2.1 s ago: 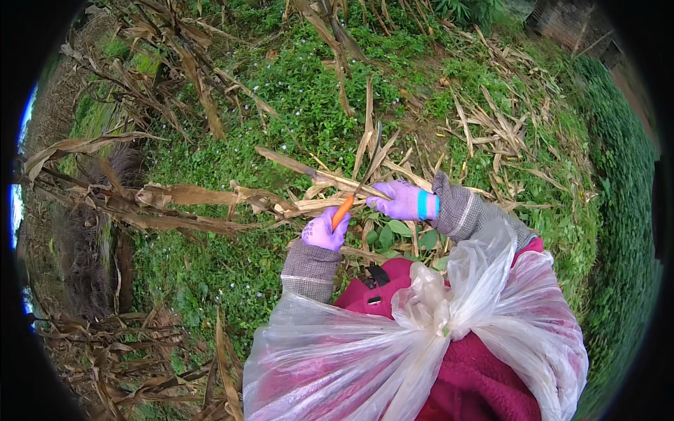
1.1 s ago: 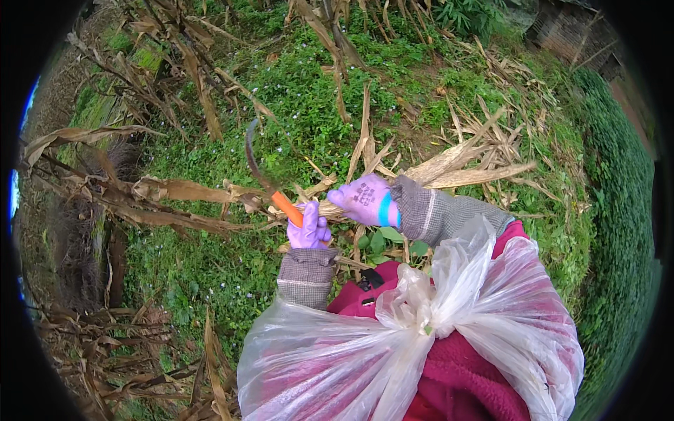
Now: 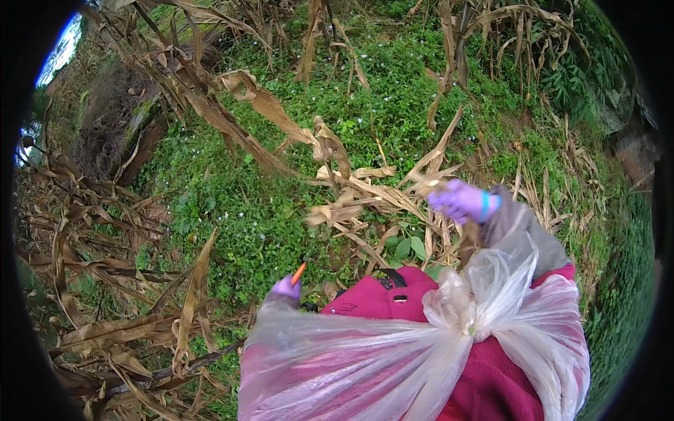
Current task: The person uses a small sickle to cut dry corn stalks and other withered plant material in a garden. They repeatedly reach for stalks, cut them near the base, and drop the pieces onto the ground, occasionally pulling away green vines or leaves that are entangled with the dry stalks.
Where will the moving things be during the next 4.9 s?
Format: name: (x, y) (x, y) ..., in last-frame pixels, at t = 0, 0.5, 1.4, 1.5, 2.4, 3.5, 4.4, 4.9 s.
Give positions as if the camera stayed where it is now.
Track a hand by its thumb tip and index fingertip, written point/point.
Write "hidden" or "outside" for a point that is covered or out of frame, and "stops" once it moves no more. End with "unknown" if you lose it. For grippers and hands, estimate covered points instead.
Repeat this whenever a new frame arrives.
sickle with orange handle: (304, 264) (318, 229) (355, 202) (356, 200) (347, 265) (317, 269) (342, 216) (324, 290)
yellowish corn stalk stub: (331, 153) (318, 149) (367, 174) (365, 174) (384, 231) hidden hidden hidden
long thin dry corn stalk: hidden hidden hidden hidden hidden hidden (357, 196) (371, 254)
left hand: (299, 282)/(295, 281) (321, 247)/(318, 248) (349, 219)/(352, 226) (351, 214)/(354, 223) (352, 280)/(355, 291) (320, 285)/(321, 286) (343, 223)/(342, 230) (327, 298)/(328, 304)
right hand: (432, 197)/(433, 205) (332, 166)/(320, 151) (385, 166)/(387, 166) (382, 168)/(383, 168) (406, 223)/(413, 221) (348, 240)/(348, 235) (370, 194)/(378, 190) (403, 239)/(407, 240)

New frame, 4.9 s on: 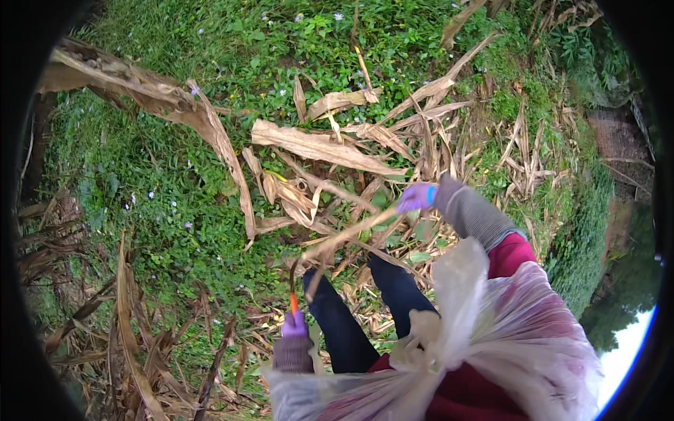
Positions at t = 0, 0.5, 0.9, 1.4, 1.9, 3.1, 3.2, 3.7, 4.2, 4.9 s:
sickle with orange handle: (293, 292) (251, 292) (302, 249) (347, 227) (324, 223) (337, 203) (335, 214) (316, 160) (313, 167) (305, 198)
long thin dry corn stalk: (353, 230) (357, 206) (500, 201) hidden hidden hidden hidden hidden hidden hidden
left hand: (300, 305)/(303, 310) (268, 302)/(278, 303) (313, 264)/(326, 271) (352, 249)/(359, 258) (334, 239)/(344, 246) (340, 263)/(341, 267) (343, 261)/(344, 266) (331, 177)/(324, 185) (323, 133)/(316, 140) (323, 210)/(315, 217)
right hand: (401, 211)/(403, 209) (409, 238)/(410, 228) (485, 247)/(489, 243) (453, 258)/(450, 260) (443, 227)/(437, 228) (465, 264)/(461, 267) (469, 259)/(466, 262) (454, 168)/(448, 170) (402, 142)/(393, 139) (367, 114)/(365, 116)

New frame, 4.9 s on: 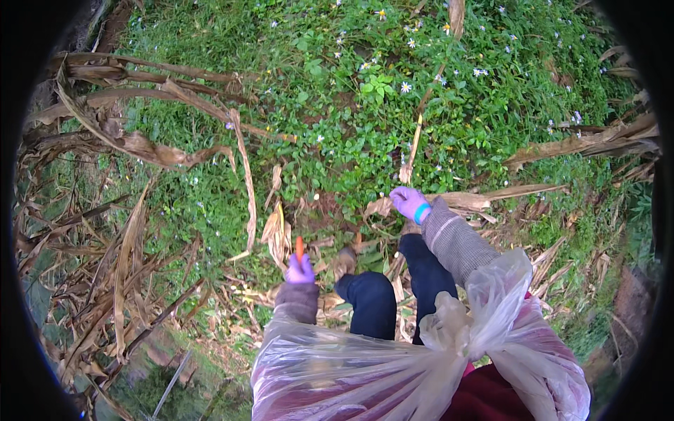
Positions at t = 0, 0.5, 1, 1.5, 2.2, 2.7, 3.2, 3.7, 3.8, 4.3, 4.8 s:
sickle with orange handle: (299, 238) (324, 192) (309, 197) (311, 201) (360, 182) (321, 206) (302, 149) (366, 142) (346, 132) (365, 114) (358, 130)
clump of green weeds: (356, 179) (348, 160) (358, 126) (370, 143) (369, 129) (381, 133) (363, 123) hidden hidden hidden hidden
tangle of green vines: hidden hidden hidden hidden hidden hidden (369, 125) (369, 125) (375, 118) (389, 113) (385, 129)
left hand: (306, 257)/(299, 256) (326, 211)/(334, 211) (314, 215)/(317, 215) (310, 218)/(311, 218) (354, 195)/(355, 199) (316, 219)/(317, 223) (310, 165)/(313, 166) (364, 157)/(362, 158) (350, 150)/(350, 152) (355, 135)/(350, 131) (354, 146)/(346, 145)
right hand: (391, 197)/(390, 196) (348, 166)/(356, 153) (370, 132)/(384, 127) (388, 196)/(397, 189) (393, 172)/(390, 163) (398, 147)/(404, 145) (455, 148)/(473, 140) (376, 124)/(377, 102) (378, 122)/(388, 95) (398, 115)/(397, 108) (399, 125)/(397, 118)

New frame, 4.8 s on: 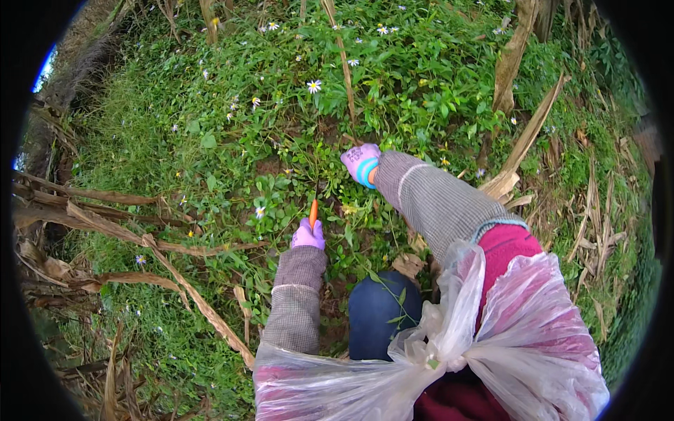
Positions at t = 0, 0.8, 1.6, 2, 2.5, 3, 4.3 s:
sickle with orange handle: (315, 200) (302, 242) (351, 238) (337, 309) (314, 234) (390, 180) (381, 158)
tangle of green vines: (332, 168) (366, 189) (403, 206) (411, 235) (447, 217) stops
left hand: (319, 222)/(311, 226) (317, 267)/(318, 265) (345, 268)/(344, 266) (329, 332)/(324, 331) (327, 261)/(329, 265) (385, 205)/(386, 213) (380, 177)/(383, 186)
right hand: (358, 168)/(353, 162) (407, 171)/(402, 164) (407, 220)/(401, 189) (439, 232)/(437, 221) (408, 161)/(384, 141) (425, 159)/(425, 153) (394, 144)/(376, 137)

